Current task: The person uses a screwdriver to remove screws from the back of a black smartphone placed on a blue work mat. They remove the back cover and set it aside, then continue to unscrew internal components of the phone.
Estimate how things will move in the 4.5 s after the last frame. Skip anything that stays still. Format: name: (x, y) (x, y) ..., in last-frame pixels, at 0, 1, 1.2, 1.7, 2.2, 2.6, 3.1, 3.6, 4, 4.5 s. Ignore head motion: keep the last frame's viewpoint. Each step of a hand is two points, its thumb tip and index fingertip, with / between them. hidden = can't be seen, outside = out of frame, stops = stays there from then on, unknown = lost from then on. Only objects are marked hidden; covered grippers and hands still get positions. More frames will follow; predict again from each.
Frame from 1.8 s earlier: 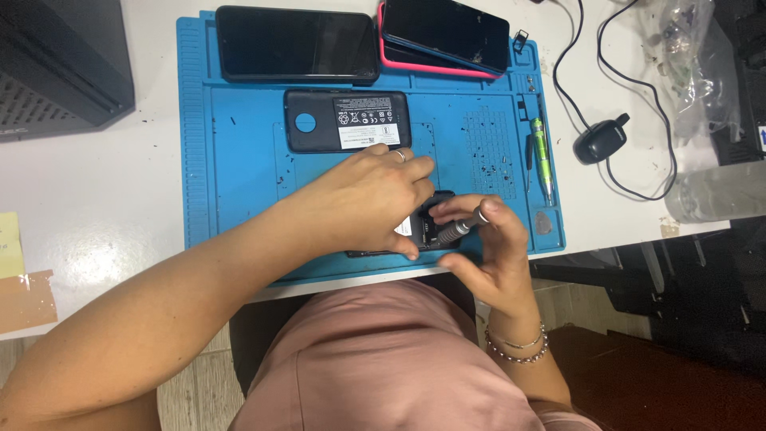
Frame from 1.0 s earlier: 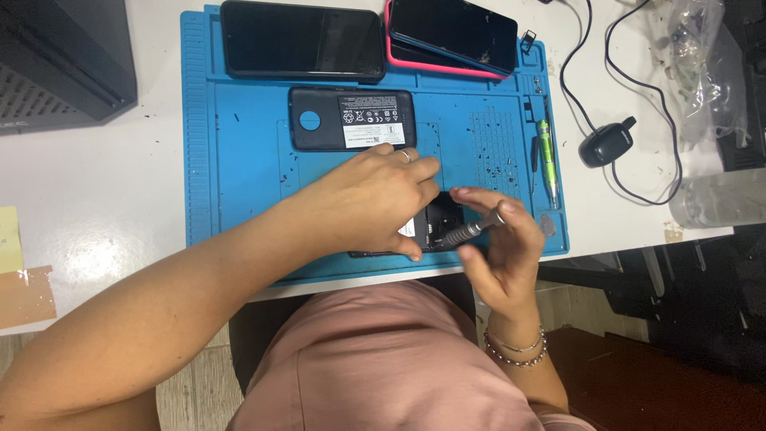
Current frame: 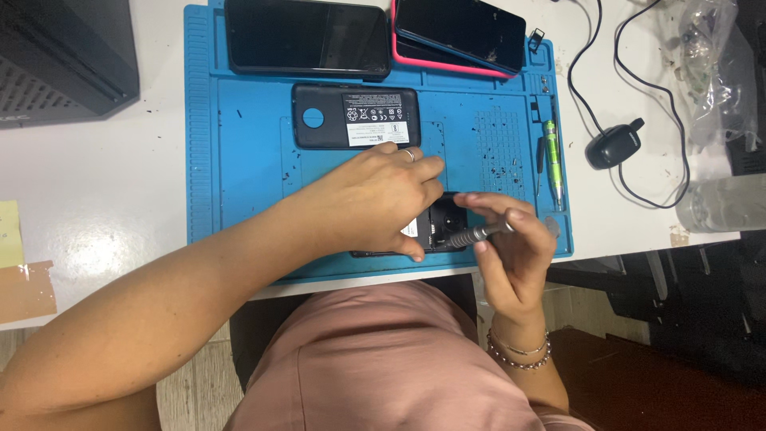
right hand: (472, 246)/(510, 211) (470, 242)/(509, 211) (464, 241)/(507, 205) (472, 243)/(512, 210) (472, 242)/(505, 219) (466, 244)/(509, 211) (464, 247)/(515, 209) (467, 250)/(511, 211) (456, 250)/(501, 210) (460, 249)/(503, 208)

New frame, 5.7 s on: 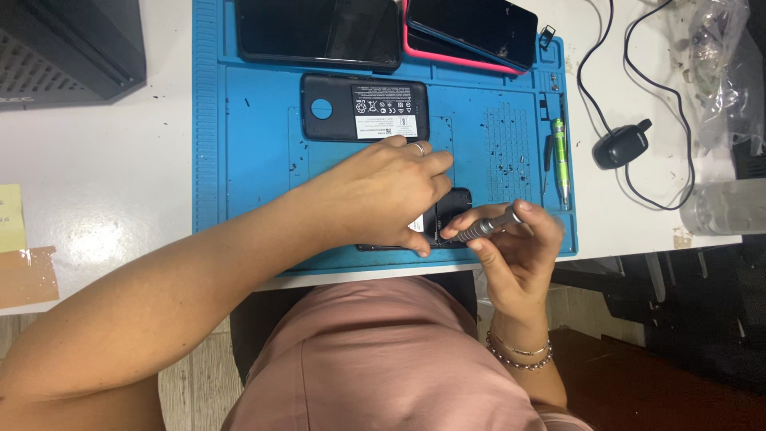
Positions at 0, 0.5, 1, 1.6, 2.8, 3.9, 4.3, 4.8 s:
gray metal precision screwdriver: (483, 226) (482, 232) (483, 220) (484, 229) (521, 222) (514, 228) stops
right hand: (473, 240)/(523, 197) (462, 248)/(518, 207) (462, 238)/(519, 191) (464, 250)/(523, 202) (497, 236)/(562, 194) (501, 242)/(547, 202) (506, 239)/(551, 199) (496, 242)/(554, 204)

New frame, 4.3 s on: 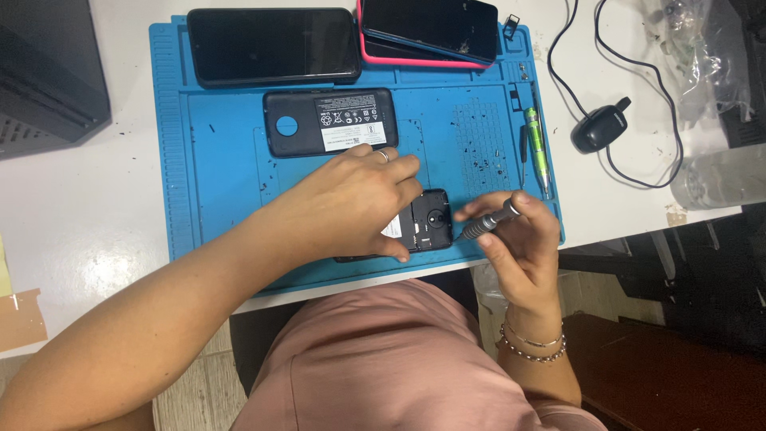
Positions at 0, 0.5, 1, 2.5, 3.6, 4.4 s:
left hand: (400, 259)/(408, 191) (402, 259)/(408, 192) (400, 260)/(408, 192) (413, 258)/(421, 198) (410, 256)/(417, 198) (417, 252)/(416, 196)
right hand: (483, 236)/(519, 194) (473, 241)/(522, 198) (473, 243)/(518, 201) (471, 247)/(512, 200) (497, 231)/(523, 198) (488, 238)/(538, 204)

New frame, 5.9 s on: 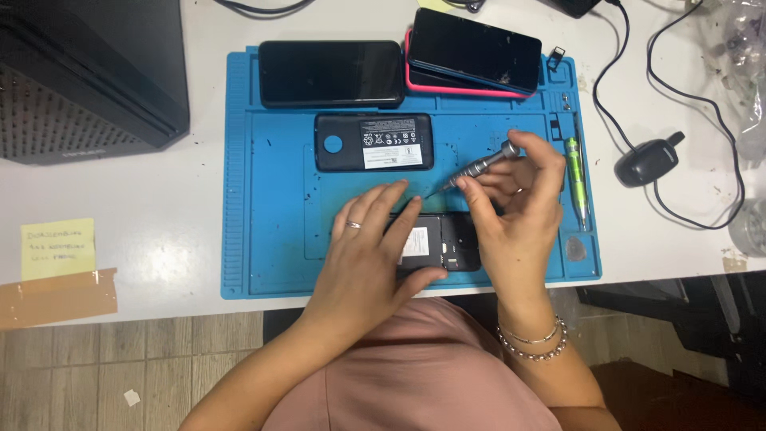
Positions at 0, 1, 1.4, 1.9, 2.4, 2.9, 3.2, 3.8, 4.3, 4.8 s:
gray metal precision screwdriver: (478, 168) (485, 165) (484, 164) (488, 164) (492, 164) (487, 165) (518, 166) (549, 212) (533, 231) (528, 234)
left hand: (447, 274)/(420, 201) (459, 283)/(431, 194) (462, 282)/(438, 193) (462, 282)/(438, 192) (459, 280)/(440, 194) (463, 281)/(436, 187) (462, 280)/(427, 182) (443, 257)/(434, 209) (466, 273)/(462, 219) (464, 271)/(459, 220)
right hand: (462, 179)/(514, 139) (467, 176)/(521, 139) (465, 173)/(518, 138) (470, 171)/(525, 139) (477, 173)/(533, 140) (472, 173)/(525, 138) (502, 175)/(568, 141) (538, 220)/(603, 194) (524, 241)/(573, 215) (525, 246)/(566, 220)

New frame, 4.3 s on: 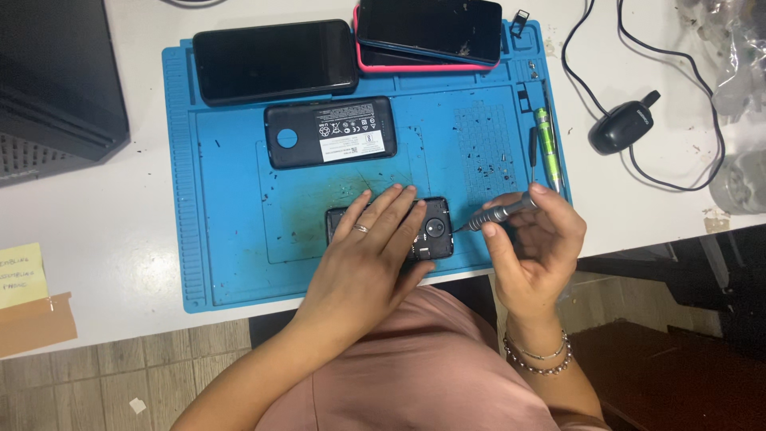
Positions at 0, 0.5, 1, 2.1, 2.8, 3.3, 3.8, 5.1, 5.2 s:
gray metal precision screwdriver: (497, 213) (491, 216) (486, 216) (477, 215) (479, 213) (480, 217) (479, 222) (492, 204) (492, 203)
right hand: (489, 224)/(535, 193) (490, 229)/(526, 199) (487, 230)/(516, 199) (462, 242)/(502, 194) (465, 232)/(507, 192) (476, 233)/(508, 199) (473, 238)/(505, 202) (476, 223)/(532, 173) (475, 221)/(531, 171)

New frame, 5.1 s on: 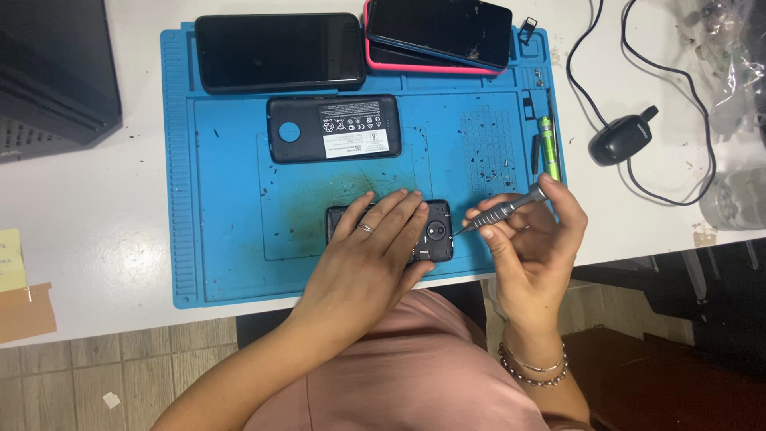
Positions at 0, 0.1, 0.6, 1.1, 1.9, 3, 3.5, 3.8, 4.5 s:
gray metal precision screwdriver: (500, 211) (500, 209) (500, 199) (499, 209) (487, 219) (486, 218) (501, 226) (497, 220) (495, 222)
right hand: (482, 229)/(543, 182) (482, 227)/(541, 179) (483, 213)/(536, 159) (482, 228)/(536, 178) (475, 239)/(515, 201) (464, 240)/(514, 200) (486, 239)/(541, 202) (483, 234)/(537, 198) (483, 236)/(533, 204)

